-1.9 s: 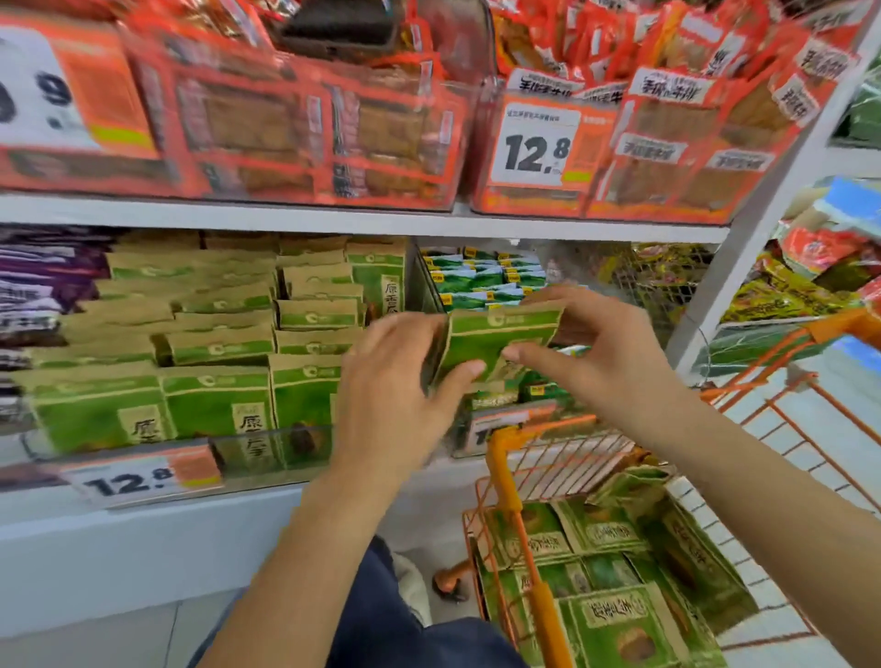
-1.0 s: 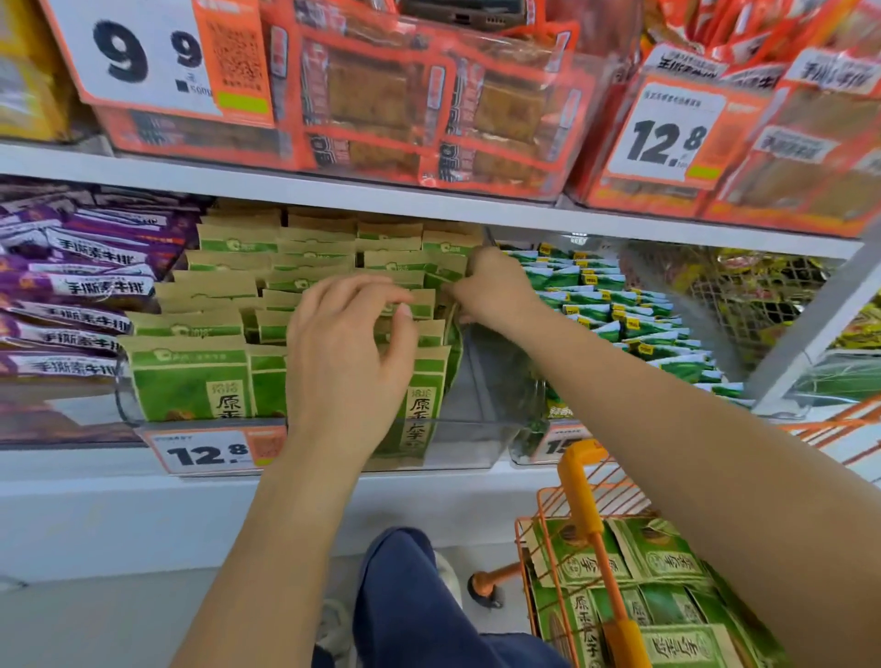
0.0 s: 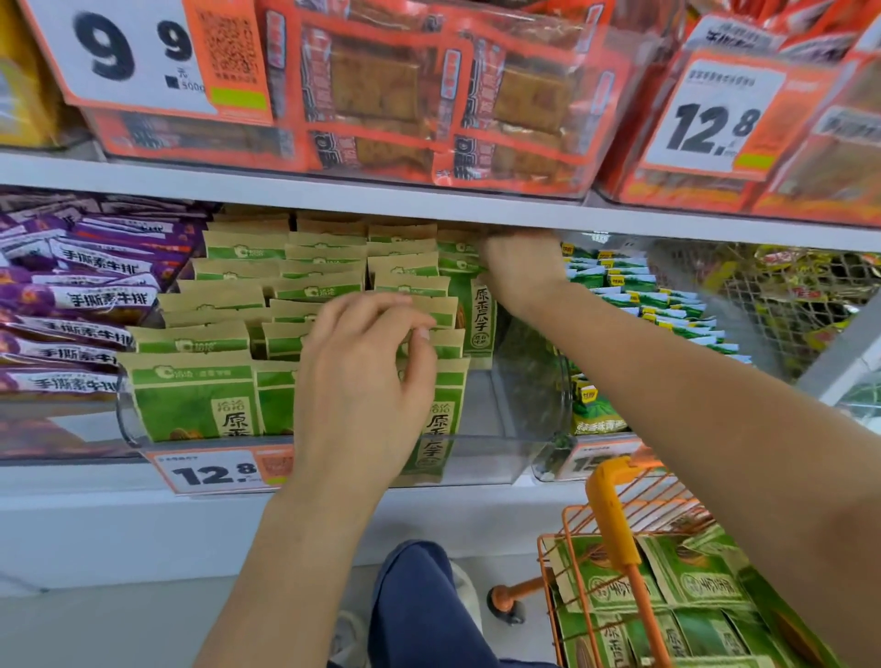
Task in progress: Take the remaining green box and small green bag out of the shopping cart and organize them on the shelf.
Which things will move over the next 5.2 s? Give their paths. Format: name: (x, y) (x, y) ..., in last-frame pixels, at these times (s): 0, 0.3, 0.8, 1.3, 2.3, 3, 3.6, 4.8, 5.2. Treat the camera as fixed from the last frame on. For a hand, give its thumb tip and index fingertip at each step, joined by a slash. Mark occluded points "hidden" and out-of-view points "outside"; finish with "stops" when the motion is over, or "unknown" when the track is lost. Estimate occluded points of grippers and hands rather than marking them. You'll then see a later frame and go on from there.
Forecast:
green sunflower seed bag: outside outside outside outside outside (729, 655) (678, 422) (481, 309) (486, 300)
left hand: (416, 329)/(428, 323) (412, 328)/(421, 312) (396, 325)/(406, 313) (404, 326)/(413, 316) (716, 568)/(709, 545) (699, 499)/(707, 499) (629, 382)/(619, 369) (432, 337)/(446, 333) (480, 343)/(490, 324)
right hand: (489, 269)/(491, 254) (482, 267)/(483, 235) (464, 303)/(415, 346) (450, 319)/(431, 334) (763, 662)/(727, 605) (734, 654)/(722, 632) (684, 418)/(647, 370) (496, 286)/(511, 261) (533, 315)/(538, 272)

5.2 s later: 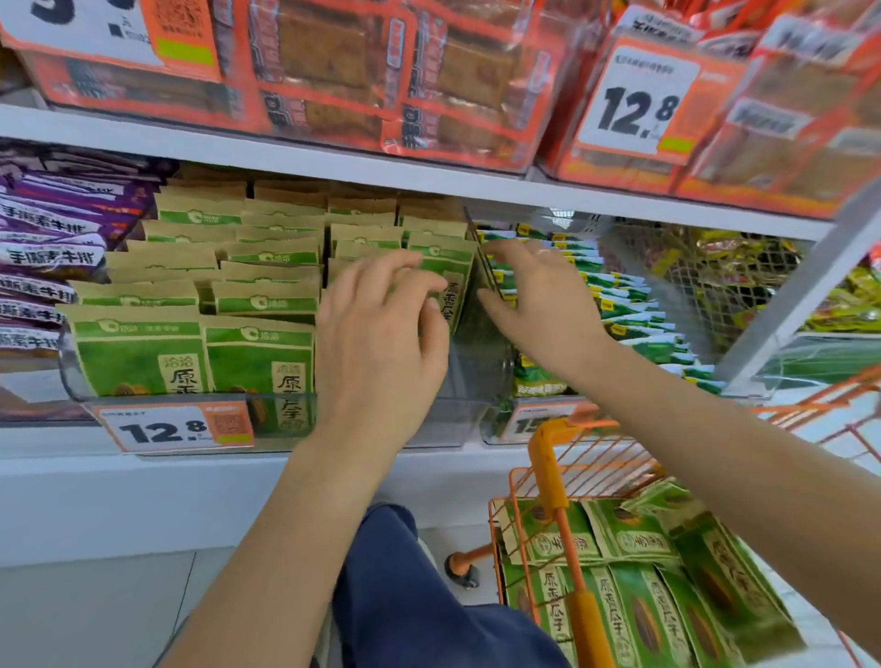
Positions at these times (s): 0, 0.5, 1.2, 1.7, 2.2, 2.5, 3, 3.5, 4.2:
green sunflower seed bag: (663, 499) (654, 496) (628, 494) (599, 360) (511, 392) (505, 248) (441, 297) (436, 289) (436, 289)
left hand: (424, 304)/(436, 289) (583, 485)/(591, 476) (611, 434)/(604, 434) (556, 445)/(560, 411) (494, 332)/(499, 316) (362, 259)/(358, 220) (364, 278)/(345, 204) (440, 338)/(454, 327) (605, 494)/(586, 468)
right hand: (482, 286)/(488, 246) (694, 504)/(676, 476) (661, 473)/(690, 489) (660, 320)/(665, 358) (491, 389)/(505, 355) (525, 255)/(554, 245) (449, 277)/(472, 258) (498, 293)/(502, 264) (692, 546)/(722, 545)

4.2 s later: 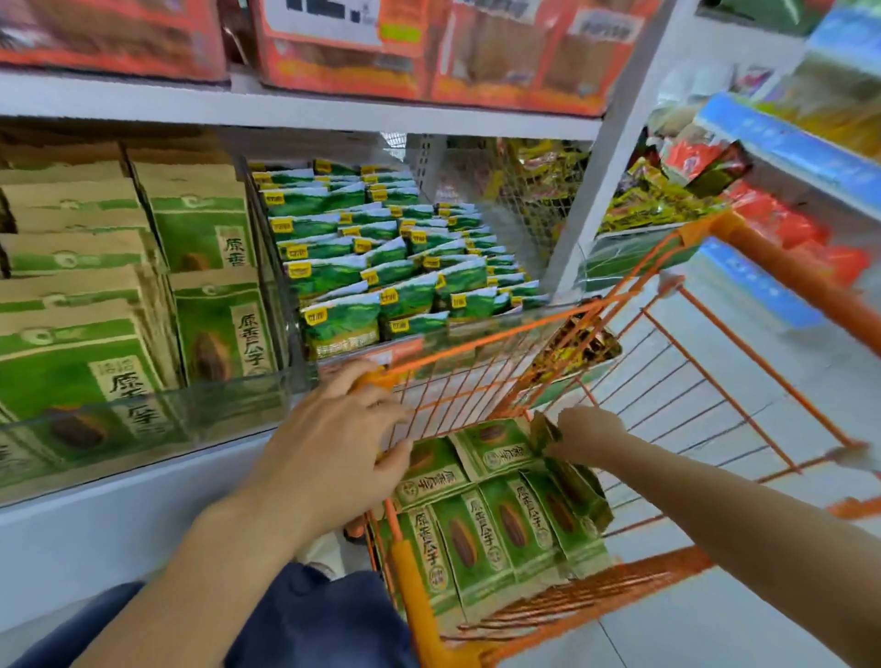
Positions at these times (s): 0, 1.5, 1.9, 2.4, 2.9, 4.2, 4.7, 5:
green sunflower seed bag: (571, 475) (215, 326) (241, 334) (240, 339) (241, 336) (200, 313) stops
green sunflower seed bag: (427, 471) (427, 471) (427, 471) (427, 471) (427, 471) (427, 471) (414, 482) (409, 489)
left hand: (417, 437)/(412, 412) outside (37, 284)/outside (43, 297)/(68, 265) (52, 307)/(73, 285) (276, 366)/(302, 356) (386, 430)/(393, 440) (387, 427)/(389, 439)
right hand: (542, 448)/(567, 439) (217, 298)/(235, 284) (201, 331)/(199, 266) (199, 348)/(181, 274) (187, 343)/(156, 258) (328, 304)/(321, 294) (413, 512)/(411, 431) (415, 500)/(403, 460)

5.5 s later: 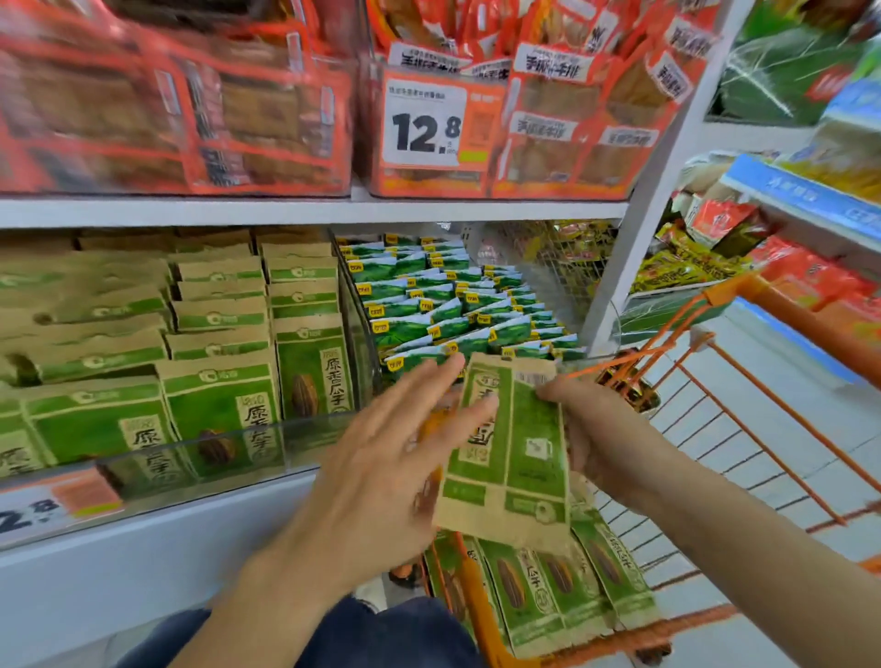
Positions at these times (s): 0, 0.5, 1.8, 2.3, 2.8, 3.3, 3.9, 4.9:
green sunflower seed bag: (505, 452) (383, 376) (325, 371) (326, 374) (326, 374) (326, 375) (319, 374) (311, 306)
left hand: (479, 478)/(490, 393) (368, 396)/(344, 344) (247, 357)/(213, 310) (245, 371)/(223, 335) (246, 376)/(227, 342) (249, 383)/(227, 345) (258, 387)/(237, 350) (359, 372)/(352, 331)
right hand: (526, 392)/(497, 405) (373, 390)/(384, 346) (305, 372)/(304, 300) (305, 376)/(306, 310) (305, 378)/(312, 319) (302, 382)/(306, 310) (308, 369)/(303, 309) (467, 347)/(462, 307)

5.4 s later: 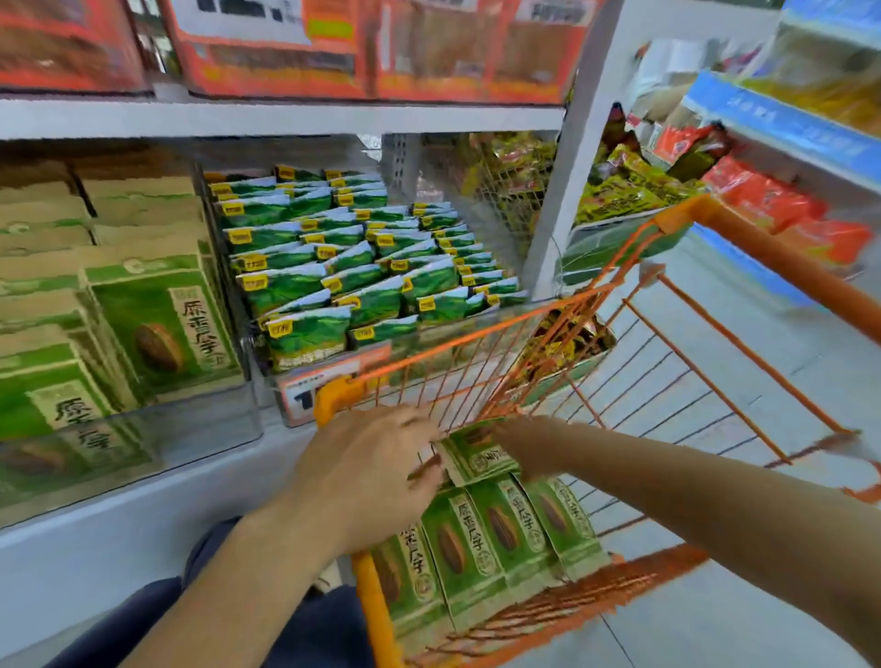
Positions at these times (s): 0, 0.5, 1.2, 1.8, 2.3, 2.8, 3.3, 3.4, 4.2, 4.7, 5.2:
green sunflower seed bag: (478, 452) (460, 452) (402, 416) (72, 270) (156, 359) (166, 355) stops
green sunflower seed bag: (564, 523) (564, 523) (564, 523) (564, 523) (564, 523) (564, 523) (566, 514) (571, 509) outside (131, 364) (126, 370)
left hand: (458, 446)/(459, 401) (448, 437)/(453, 410) (403, 432)/(397, 357) (108, 287)/(63, 255) (91, 293)/(28, 221) (377, 432)/(385, 428) (380, 441)/(383, 435) (381, 439)/(383, 438) (102, 301)/(58, 247) (169, 366)/(130, 289) (366, 448)/(378, 459)
right hand: (519, 476)/(490, 432) (467, 457)/(463, 435) (427, 391)/(411, 396) (55, 229)/(2, 196) (190, 306)/(192, 276) (490, 461)/(481, 440) (553, 495)/(522, 445) (550, 473)/(529, 445) (87, 237)/(116, 221) (191, 327)/(172, 273) (449, 501)/(426, 455)

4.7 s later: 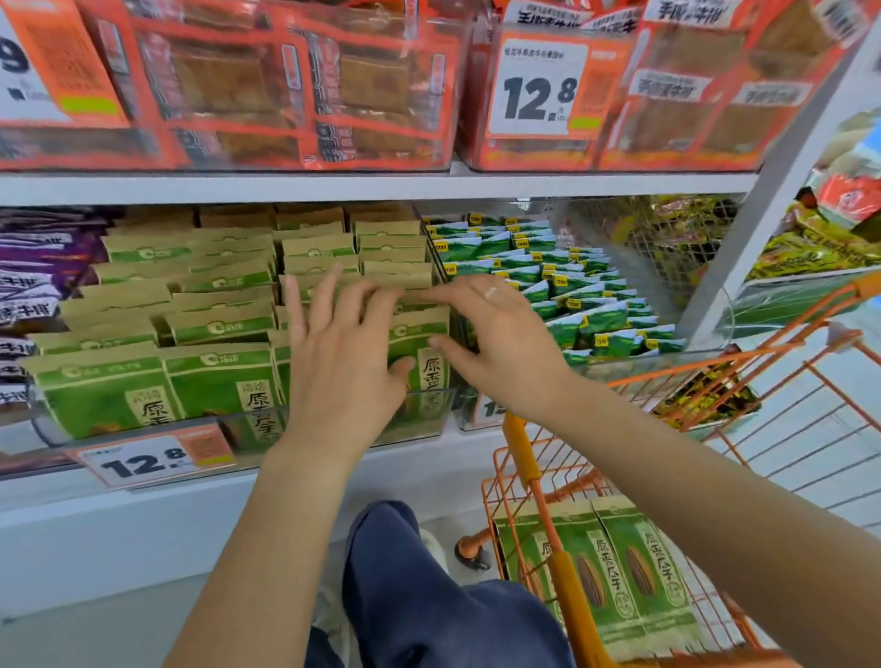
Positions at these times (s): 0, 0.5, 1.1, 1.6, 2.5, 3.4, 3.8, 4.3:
green sunflower seed bag: (595, 581) (595, 581) (606, 526) (533, 331) (450, 302) (550, 320) (492, 283) (419, 370)
left hand: (414, 363)/(399, 304) (550, 458)/(553, 470) (565, 459)/(556, 475) (503, 339)/(494, 301) (399, 352)/(382, 293) (408, 356)/(380, 291) (388, 311)/(370, 312) (389, 289)/(363, 262)
right hand: (437, 336)/(429, 295) (589, 530)/(563, 482) (599, 503)/(600, 487) (510, 301)/(516, 300) (494, 263)/(496, 250) (567, 297)/(573, 286) (519, 254)/(519, 240) (412, 352)/(423, 293)

